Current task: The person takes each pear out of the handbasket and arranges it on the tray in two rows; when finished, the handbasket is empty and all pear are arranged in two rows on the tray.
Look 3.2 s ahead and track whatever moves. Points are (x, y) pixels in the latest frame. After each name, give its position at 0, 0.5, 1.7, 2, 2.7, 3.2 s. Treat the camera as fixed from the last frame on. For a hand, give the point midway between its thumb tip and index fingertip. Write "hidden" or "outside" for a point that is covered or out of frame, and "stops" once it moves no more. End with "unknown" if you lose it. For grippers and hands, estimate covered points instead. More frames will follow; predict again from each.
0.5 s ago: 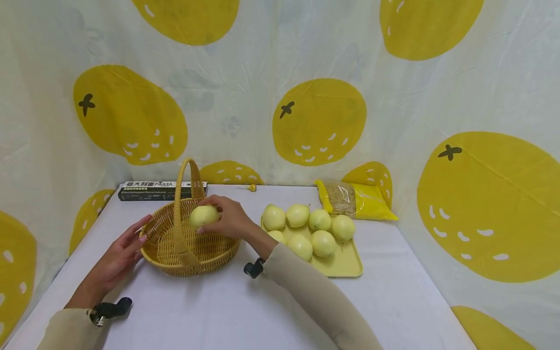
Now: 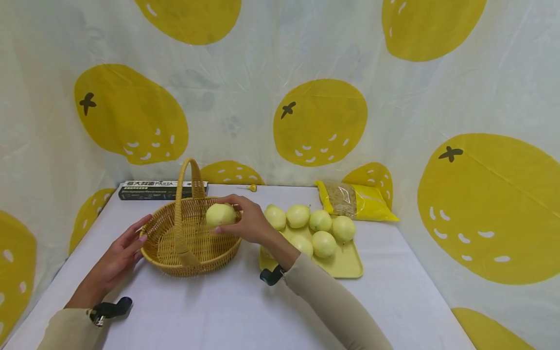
pale yellow pear: (220, 217) (243, 213) (303, 218) (321, 225) (351, 244) (350, 253)
right hand: (219, 217) (244, 213) (308, 219) (326, 224) (356, 241) (354, 252)

